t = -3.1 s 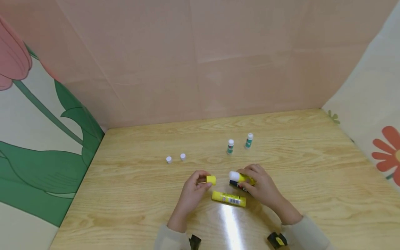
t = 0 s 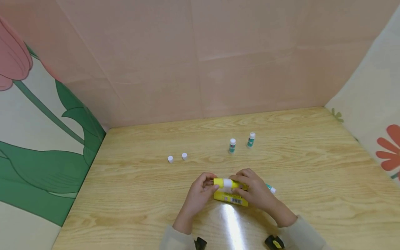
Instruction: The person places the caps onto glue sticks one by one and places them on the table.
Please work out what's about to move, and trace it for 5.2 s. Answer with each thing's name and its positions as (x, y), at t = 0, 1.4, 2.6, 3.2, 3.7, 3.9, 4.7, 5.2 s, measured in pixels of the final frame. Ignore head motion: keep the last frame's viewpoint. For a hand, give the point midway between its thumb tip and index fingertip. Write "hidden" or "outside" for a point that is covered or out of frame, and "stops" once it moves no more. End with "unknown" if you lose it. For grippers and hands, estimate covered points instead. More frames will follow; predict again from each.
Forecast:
yellow glue stick cap: (218, 183) (219, 185) (221, 187) (221, 188) (221, 187) (221, 187) (226, 181) (222, 183)
left hand: (228, 182) (229, 183) (231, 186) (231, 186) (232, 186) (231, 186) (224, 185) (219, 184)

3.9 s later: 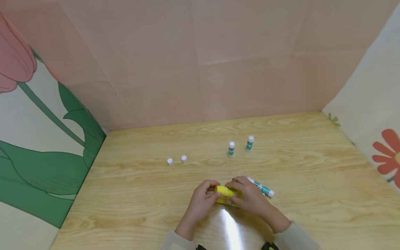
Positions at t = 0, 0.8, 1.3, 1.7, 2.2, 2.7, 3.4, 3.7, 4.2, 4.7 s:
yellow glue stick: (231, 192) (236, 187) (231, 189) (227, 189) (225, 191) stops
left hand: (231, 188) (223, 187) (219, 186) (216, 185) (214, 184) (198, 179) (187, 175) (182, 172) (177, 167) (177, 167)

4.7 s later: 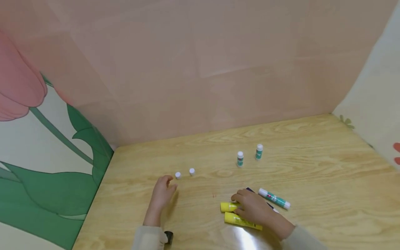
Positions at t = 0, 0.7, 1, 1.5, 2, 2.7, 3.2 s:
left hand: (185, 181) (188, 179) (188, 179) (188, 177) (189, 176) (191, 175) (194, 175)
right hand: (243, 205) (245, 205) (246, 202) (252, 193) (253, 188) (257, 179) (257, 175)

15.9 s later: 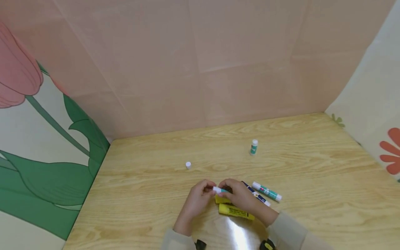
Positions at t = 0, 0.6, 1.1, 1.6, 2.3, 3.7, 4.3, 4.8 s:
left hand: (226, 189) (227, 190) (224, 187) (220, 186) (215, 184) (202, 178) stops

